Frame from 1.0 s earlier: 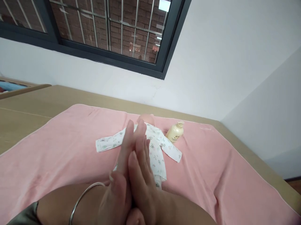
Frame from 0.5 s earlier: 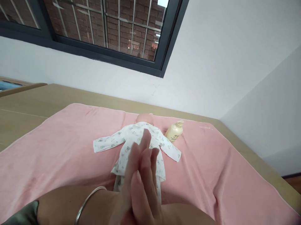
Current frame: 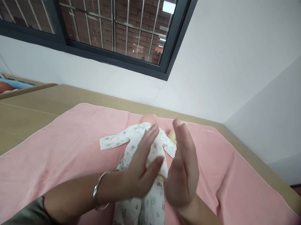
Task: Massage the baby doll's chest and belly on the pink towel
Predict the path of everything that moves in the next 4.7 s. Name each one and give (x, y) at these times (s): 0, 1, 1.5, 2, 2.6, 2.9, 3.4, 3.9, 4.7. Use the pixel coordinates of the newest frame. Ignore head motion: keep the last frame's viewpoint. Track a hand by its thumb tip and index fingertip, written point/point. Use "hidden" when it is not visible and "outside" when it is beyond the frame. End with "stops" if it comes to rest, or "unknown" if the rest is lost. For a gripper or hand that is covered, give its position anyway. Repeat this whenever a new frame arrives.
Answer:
right hand: (166, 155)/(179, 126) (145, 134)/(146, 126) (146, 134)/(145, 128) (150, 132)/(151, 127) (154, 133)/(153, 126) (148, 136)/(148, 129) (149, 137)/(152, 129) (150, 136)/(153, 128) (150, 137)/(148, 130)

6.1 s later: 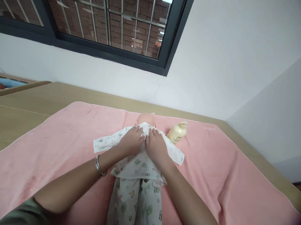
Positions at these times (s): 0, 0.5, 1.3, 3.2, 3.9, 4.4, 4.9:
left hand: (141, 137)/(143, 138) (142, 142)/(145, 137) (141, 132)/(140, 127) (142, 135)/(144, 131) (143, 136)/(143, 129) (141, 132)/(141, 126) (141, 132)/(142, 127)

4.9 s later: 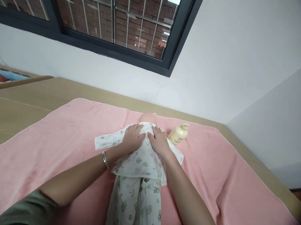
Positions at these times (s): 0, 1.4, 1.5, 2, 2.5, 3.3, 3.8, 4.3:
baby doll in white patterned pajamas: (142, 157) (139, 153) (138, 152) (139, 153) stops
left hand: (142, 131)/(143, 126) (141, 130)/(143, 124) (142, 130)/(144, 126) (174, 114)/(181, 120) (160, 119)/(175, 126) (148, 148)/(158, 128) unknown
right hand: (149, 132)/(152, 125) (158, 133)/(155, 126) (171, 129)/(168, 121) (184, 131)/(181, 121) (161, 128)/(165, 119) (153, 149)/(156, 123) (160, 146)/(157, 122) (144, 134)/(143, 124)

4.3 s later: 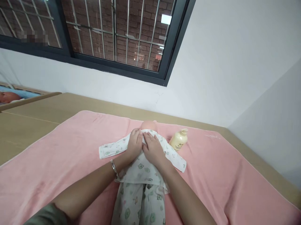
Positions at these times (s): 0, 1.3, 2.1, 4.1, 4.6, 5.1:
baby doll in white patterned pajamas: (142, 164) (144, 167) (144, 167) (147, 169) (147, 169) (141, 166)
left hand: (141, 131)/(144, 133) (144, 138)/(144, 133) (144, 139)/(145, 136) (146, 143)/(145, 136) (146, 147)/(144, 138) (144, 140)/(144, 138)
right hand: (145, 141)/(144, 131) (151, 137)/(154, 133) (151, 138)/(151, 134) (152, 139)/(153, 135) (153, 140)/(153, 141) (151, 146)/(152, 145)

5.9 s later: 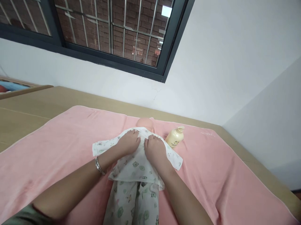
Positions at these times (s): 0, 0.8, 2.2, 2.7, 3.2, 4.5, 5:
right hand: (147, 139)/(148, 141) (148, 137)/(147, 140) (148, 137)/(149, 138) (147, 142)/(146, 139) (146, 137)/(149, 130) (146, 139)/(147, 139) (145, 141)/(146, 139)

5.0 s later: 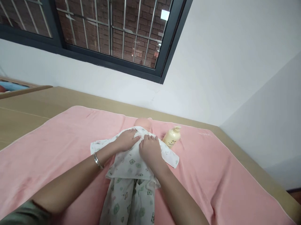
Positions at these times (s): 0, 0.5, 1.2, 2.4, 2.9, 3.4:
left hand: (140, 135)/(138, 133) (140, 138)/(137, 134) (140, 138)/(136, 135) (140, 128)/(135, 116) (164, 117)/(167, 119) (167, 121)/(170, 125)
right hand: (143, 140)/(144, 138) (144, 136)/(146, 135) (143, 136)/(145, 132) (138, 138)/(139, 129) (180, 126)/(178, 120) (176, 129)/(173, 127)

